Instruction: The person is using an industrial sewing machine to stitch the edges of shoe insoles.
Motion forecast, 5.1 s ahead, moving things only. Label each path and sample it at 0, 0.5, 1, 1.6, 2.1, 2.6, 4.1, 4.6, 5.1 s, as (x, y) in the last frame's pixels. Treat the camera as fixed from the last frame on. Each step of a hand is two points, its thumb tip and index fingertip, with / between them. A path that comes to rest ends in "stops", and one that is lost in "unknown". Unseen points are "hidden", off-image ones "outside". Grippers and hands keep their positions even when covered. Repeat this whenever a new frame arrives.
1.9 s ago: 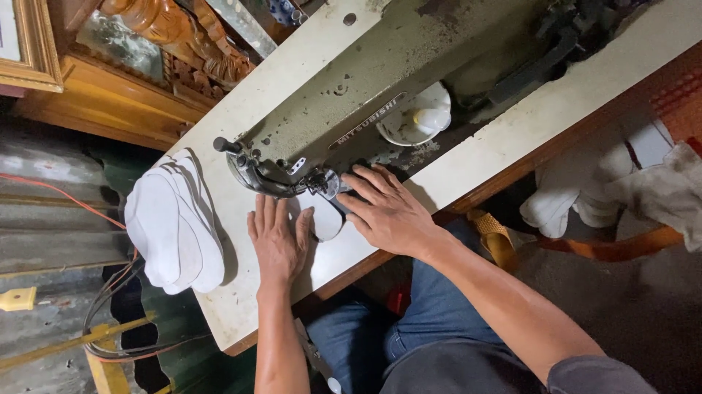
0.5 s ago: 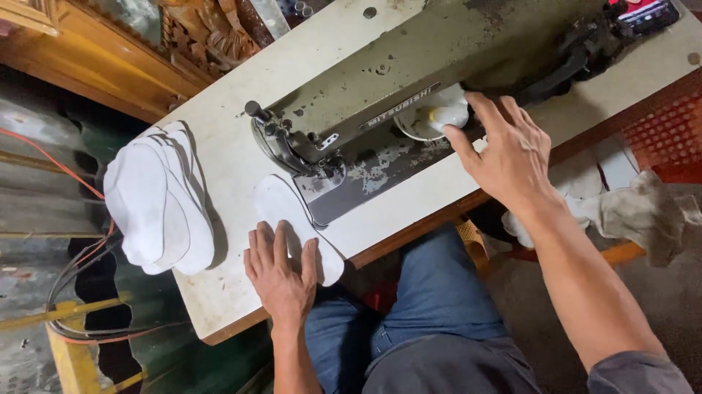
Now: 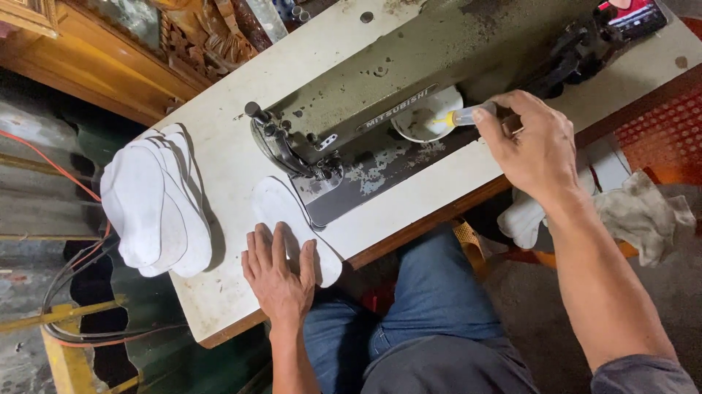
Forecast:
small oil bottle with yellow nozzle: (467, 115) (449, 117) (447, 115) (448, 114) (365, 173) (347, 173) (422, 126) (441, 122) (442, 120)
right hand: (480, 113)/(488, 110) (451, 116)/(462, 119) (447, 117)/(462, 108) (448, 119)/(459, 111) (367, 180)/(370, 159) (345, 174)/(354, 164) (421, 132)/(431, 111) (444, 115)/(450, 104) (445, 116)/(453, 100)

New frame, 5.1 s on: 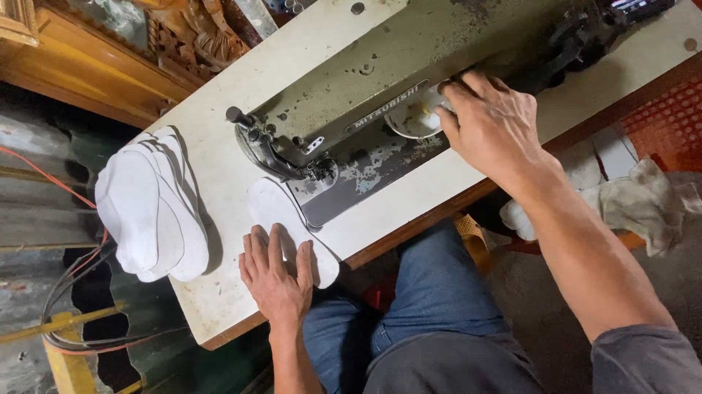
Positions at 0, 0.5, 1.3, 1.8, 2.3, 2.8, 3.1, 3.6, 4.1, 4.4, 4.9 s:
small oil bottle with yellow nozzle: (437, 114) (429, 111) (344, 167) (360, 162) (437, 116) (436, 115) (435, 115) (433, 115) (426, 120) (367, 160) (341, 165)
right hand: (438, 110)/(447, 94) (431, 120)/(434, 103) (341, 169)/(355, 168) (361, 169)/(363, 152) (442, 114)/(444, 95) (442, 111)/(446, 99) (440, 112)/(446, 93) (437, 113)/(443, 100) (426, 125)/(429, 105) (366, 169)/(367, 147) (346, 172)/(344, 165)

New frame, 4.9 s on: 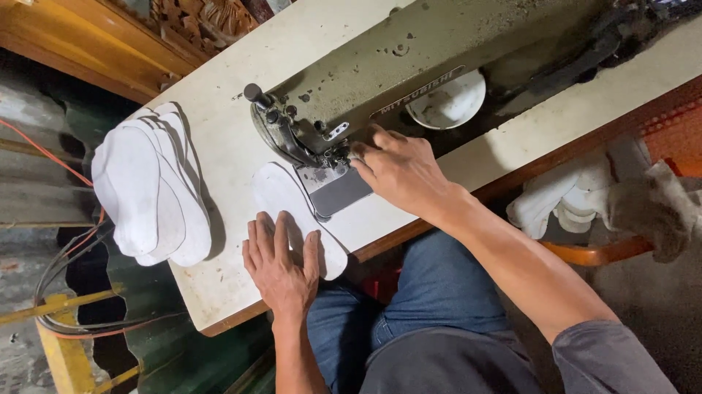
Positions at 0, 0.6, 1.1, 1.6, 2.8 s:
white shoe insole: (299, 220) (298, 220) (313, 231) (353, 240) (357, 236)
small oil bottle with yellow nozzle: (355, 154) (439, 110) (453, 104) stops
left hand: (317, 235)/(283, 216) (317, 234)/(283, 216) (328, 247)/(300, 221) (338, 246)/(333, 220) (359, 226)/(336, 190)
right hand: (360, 162)/(358, 154) (435, 126)/(445, 109) (455, 133)/(471, 111) (376, 269)/(348, 224) unknown

